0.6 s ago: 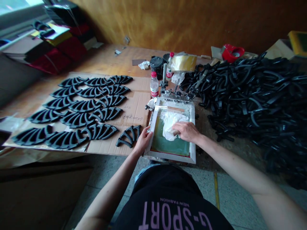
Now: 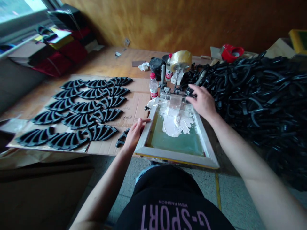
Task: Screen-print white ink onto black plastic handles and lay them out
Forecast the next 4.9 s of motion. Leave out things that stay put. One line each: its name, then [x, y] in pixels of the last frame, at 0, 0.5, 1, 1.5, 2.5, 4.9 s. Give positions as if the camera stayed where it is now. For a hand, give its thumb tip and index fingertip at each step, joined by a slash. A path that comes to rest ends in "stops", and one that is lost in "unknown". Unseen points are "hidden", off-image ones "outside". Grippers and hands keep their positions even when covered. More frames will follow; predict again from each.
yellow-edged screen printing frame: [176, 133] [217, 95] stops
black plastic handle: hidden [172, 129] [112, 153] hidden hidden hidden
fanned bunch of black handles: [123, 137] [123, 137] [113, 139] [112, 138] [100, 101] hidden
left hand: [143, 119]/[150, 119] [154, 114]/[160, 115] [120, 147]/[128, 152] [122, 142]/[125, 151] [124, 113]/[119, 109] [158, 122]/[157, 120]
right hand: [189, 100]/[190, 89] [177, 132]/[178, 132] [134, 138]/[136, 136] [134, 131]/[139, 132] [135, 128]/[135, 129] [231, 121]/[238, 118]

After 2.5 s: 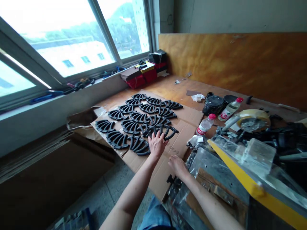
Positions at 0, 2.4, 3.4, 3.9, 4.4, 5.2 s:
loose bunch of black handles: hidden outside outside outside outside [246, 217]
left hand: [167, 141]/[165, 134] [206, 180]/[205, 175] unknown
right hand: [170, 161]/[169, 161] outside unknown

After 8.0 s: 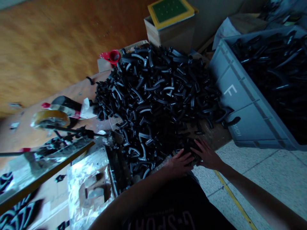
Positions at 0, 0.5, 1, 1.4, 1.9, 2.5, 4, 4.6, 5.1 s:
loose bunch of black handles: [185, 148] [168, 136] [155, 148] [149, 145] [149, 145] [149, 145] [149, 145] hidden hidden
black plastic handle: hidden hidden hidden hidden hidden [187, 174] outside [67, 205] [59, 217]
left hand: [187, 175]/[193, 168] [169, 152]/[170, 150] [151, 153]/[152, 151] [182, 173]/[186, 168] [140, 156]/[134, 144] outside/[174, 226] outside/[163, 221] outside outside
right hand: [198, 164]/[191, 149] [178, 142]/[173, 131] [164, 141]/[154, 131] [201, 157]/[197, 151] [187, 139]/[184, 130] [202, 201]/[199, 200] outside [80, 197]/[78, 196] [75, 206]/[72, 199]

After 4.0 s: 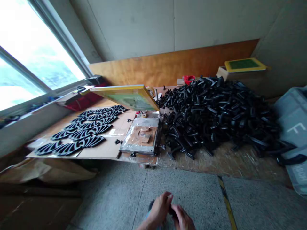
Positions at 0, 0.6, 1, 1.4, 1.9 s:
yellow-edged screen printing frame: [129, 98] [129, 98] [129, 98] [132, 112] [140, 131]
ink squeegee: [140, 99] [140, 99] [140, 99] [140, 99] [140, 117]
black plastic handle: [171, 210] [137, 127] [134, 127] hidden hidden
left hand: [172, 195]/[173, 196] [117, 133]/[122, 135] [110, 103]/[116, 106] [106, 105]/[116, 108] [125, 131]/[127, 130]
right hand: [176, 219]/[167, 206] [141, 129]/[139, 129] [138, 131]/[137, 127] unknown

